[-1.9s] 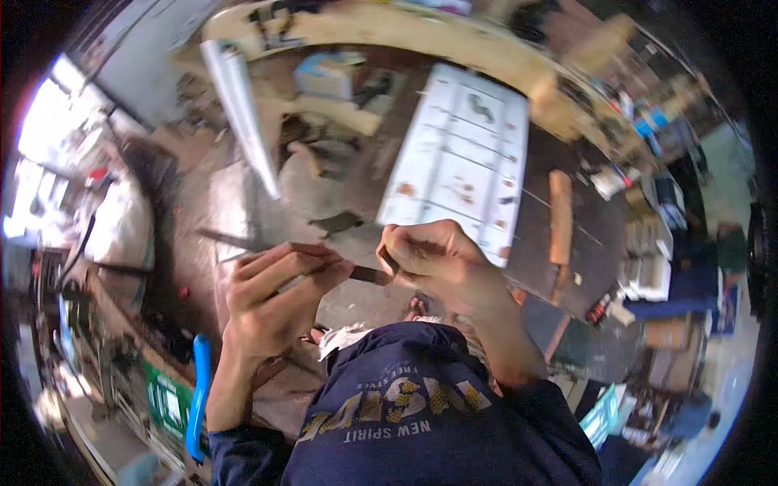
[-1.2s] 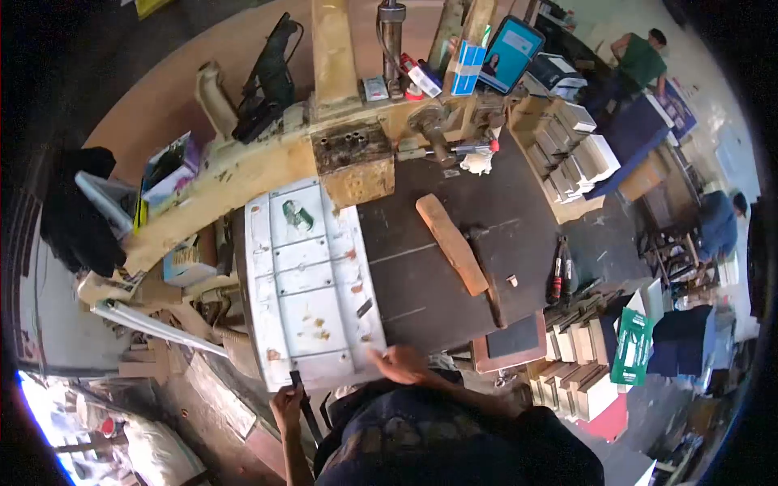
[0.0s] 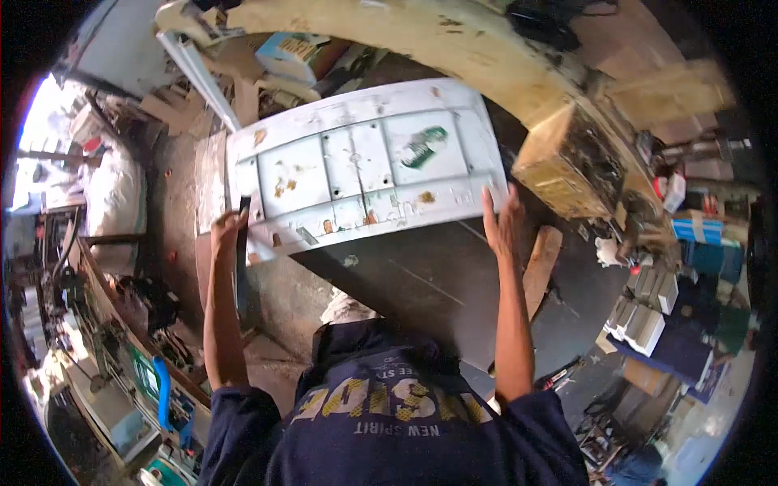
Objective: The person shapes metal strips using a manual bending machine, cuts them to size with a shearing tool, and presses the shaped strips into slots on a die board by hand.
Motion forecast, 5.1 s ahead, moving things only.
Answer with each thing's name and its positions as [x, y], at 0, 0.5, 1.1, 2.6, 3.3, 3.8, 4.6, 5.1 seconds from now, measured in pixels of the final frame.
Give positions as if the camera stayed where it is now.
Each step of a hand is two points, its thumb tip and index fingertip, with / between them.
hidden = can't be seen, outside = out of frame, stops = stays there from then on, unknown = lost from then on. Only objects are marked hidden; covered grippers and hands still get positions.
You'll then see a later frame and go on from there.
long metal strip with hooked end: [242, 249] [251, 226] [279, 291] [252, 313] [230, 340] [232, 326] stops
white die board: [365, 164] [391, 194] [386, 186] stops
small shiny bent metal piece: hidden hidden hidden [551, 345] [294, 223] [297, 224] [312, 229] [313, 237]
left hand: [243, 210]/[247, 215] [258, 221]/[255, 214] [268, 271]/[264, 266] [258, 311]/[256, 306] [230, 341]/[228, 334] [233, 326]/[231, 321] [236, 325]/[235, 321] [237, 330]/[236, 324]
right hand: [484, 192]/[509, 185] [423, 251]/[434, 238] [350, 244]/[351, 231] [545, 343]/[551, 335] [281, 227]/[281, 220] [286, 226]/[287, 219] [302, 234]/[299, 229] [301, 238]/[295, 235]

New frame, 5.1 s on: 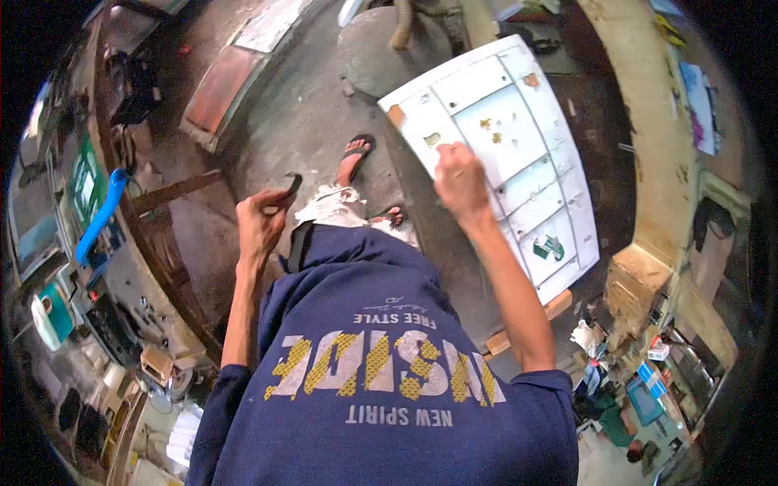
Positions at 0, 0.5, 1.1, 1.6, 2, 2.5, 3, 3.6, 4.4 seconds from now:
long metal strip with hooked end: [284, 197] [306, 185] [324, 197] [306, 216] [299, 225] [303, 197] [305, 188] [351, 162] [432, 155]
small shiny bent metal piece: [457, 172] [460, 183] [468, 172] [465, 172] [471, 165] [450, 144] [437, 142] [432, 142] hidden
left hand: [285, 201]/[286, 192] [308, 188]/[306, 181] [328, 200]/[326, 192] [306, 222]/[305, 214] [300, 231]/[300, 224] [302, 202]/[304, 194] [301, 195]/[304, 186] [357, 164]/[364, 153] [442, 164]/[442, 154]
right hand: [445, 163]/[440, 154] [455, 179]/[455, 172] [469, 172]/[473, 166] [467, 177]/[465, 171] [479, 193]/[478, 188] [454, 147]/[459, 141] [437, 136]/[438, 137] [429, 143]/[448, 150] [454, 144]/[450, 134]

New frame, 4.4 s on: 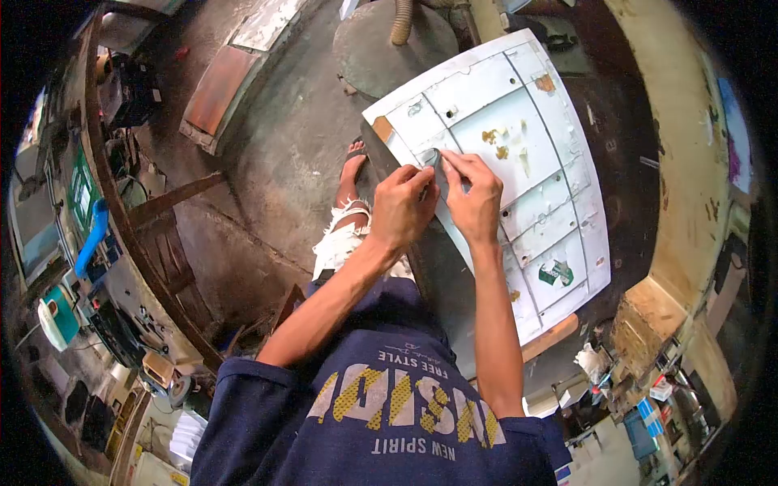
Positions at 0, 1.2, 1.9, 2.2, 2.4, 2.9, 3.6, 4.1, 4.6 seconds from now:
long metal strip with hooked end: [423, 176] [424, 175] [312, 439] [135, 398] [67, 360] [63, 333] [79, 315] stops
blue bending machine handle: [92, 238] [92, 238] [92, 238] [92, 238] [92, 238] [92, 238] [96, 246] [105, 240] [108, 238]
left hand: [435, 188]/[434, 175] [434, 186]/[433, 174] [328, 429]/[350, 426] [153, 401]/[144, 411] [81, 378]/[63, 360] [63, 324]/[54, 315] [77, 302]/[75, 298] stops
right hand: [449, 164]/[444, 151] [446, 161]/[443, 147] [386, 460]/[374, 476] [203, 435]/[159, 427] [89, 367]/[65, 363] [70, 270]/[65, 256] [78, 269]/[82, 257] [86, 262]/[92, 247] [90, 260]/[95, 246]

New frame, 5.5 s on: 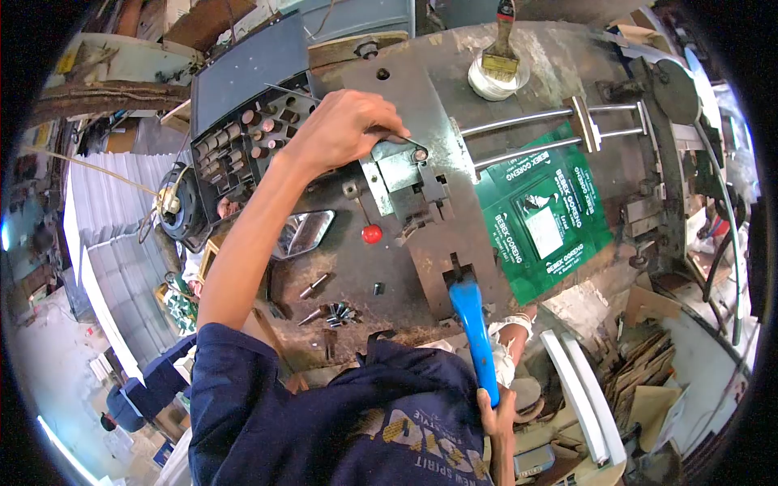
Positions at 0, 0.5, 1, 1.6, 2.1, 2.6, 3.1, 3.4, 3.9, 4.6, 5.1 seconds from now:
long metal strip with hooked end: [346, 113] [347, 112] [359, 102] [355, 106] [371, 91] [411, 127] [309, 303] [288, 312] stops
blue bending machine handle: [478, 340] [478, 341] [475, 341] [475, 342] [475, 340] [482, 340] [487, 338] [489, 340] stops
locking lever with red knob: [372, 233] [372, 233] [372, 233] [372, 233] [372, 233] [372, 233] [372, 233] [368, 227] [336, 115] [336, 146] [336, 146]
round steel die pin: [421, 154] [421, 154] [421, 154] [421, 154] [421, 154] [421, 154] [421, 154] [421, 154] [421, 154] [372, 244] [295, 178]
left hand: [376, 136]/[406, 130] [371, 134]/[402, 127] [376, 132]/[407, 126] [374, 136]/[403, 131] [381, 124]/[411, 117] [433, 119]/[439, 118] [335, 290]/[336, 282] [360, 231]/[375, 233] [350, 108]/[344, 103] [357, 253]/[367, 248] [293, 175]/[287, 169]
right hand: [476, 389]/[484, 393] [475, 390]/[482, 386] [476, 392]/[482, 390] [477, 393]/[482, 396] [478, 392]/[487, 391] [483, 392]/[487, 392] [486, 393]/[492, 411] [490, 396]/[502, 407] stops

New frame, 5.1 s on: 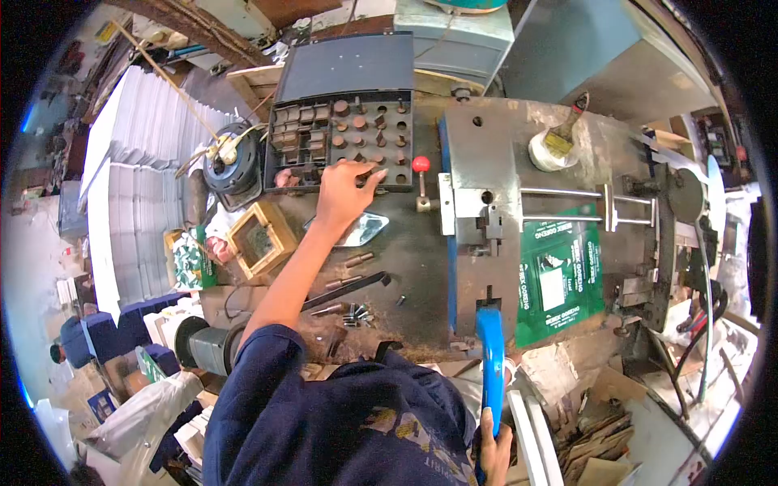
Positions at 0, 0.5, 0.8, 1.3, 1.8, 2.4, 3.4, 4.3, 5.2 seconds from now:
long metal strip with hooked end: [346, 289] [346, 289] [346, 289] [346, 289] [346, 289] [351, 291] [456, 138] [445, 146] [467, 129]
locking lever with red knob: [421, 164] [421, 164] [421, 164] [421, 164] [420, 167] [428, 248] stops
slim-tipped steel die pin: hidden hidden [367, 173] [489, 192] stops
left hand: [377, 173]/[372, 166] [378, 166]/[382, 157] [368, 173]/[373, 164] [489, 188]/[495, 176] [435, 163]/[428, 159] [370, 284]/[369, 274] [465, 169]/[489, 171] [468, 170]/[489, 172] [503, 151]/[480, 154]
right hand: [486, 414]/[490, 428] [484, 414]/[489, 428] [487, 411]/[485, 432] [488, 412]/[487, 430] [485, 415]/[487, 427] [477, 403]/[476, 406] [479, 406]/[477, 415] [479, 406]/[483, 397] [477, 406]/[482, 400]

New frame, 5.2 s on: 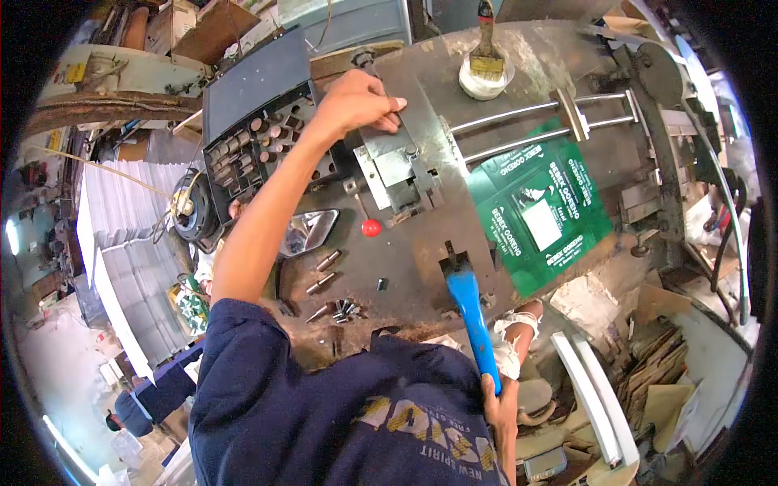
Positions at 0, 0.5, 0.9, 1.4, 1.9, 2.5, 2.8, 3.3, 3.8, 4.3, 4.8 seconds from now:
long metal strip with hooked end: [379, 91] [446, 97] [460, 95] [443, 118] [443, 118] [455, 118] [443, 112] [408, 99] [515, 139] outside outside
blue bending machine handle: [477, 330] [474, 330] [475, 332] [471, 330] [466, 334] [473, 331] [477, 328] [478, 330] [494, 388] outside hidden
white cup with paintbrush: [485, 74] [485, 74] [485, 74] [485, 74] [530, 51] [534, 51] [534, 51] [534, 51] hidden hidden hidden
left hand: [408, 98]/[387, 112] [439, 115]/[427, 111] [443, 122]/[435, 110] [447, 70]/[439, 43] [516, 62]/[526, 35] [458, 124]/[438, 116] [447, 118]/[434, 112] [420, 101]/[401, 109] [570, 212]/[527, 232] outside outside
right hand: [483, 377]/[493, 366] [485, 375]/[492, 372] [487, 379]/[497, 365] [482, 377]/[489, 370] [478, 379]/[484, 374] [481, 378]/[491, 368] [485, 373]/[491, 370] [485, 377]/[493, 371] [484, 390]/[489, 388] outside outside

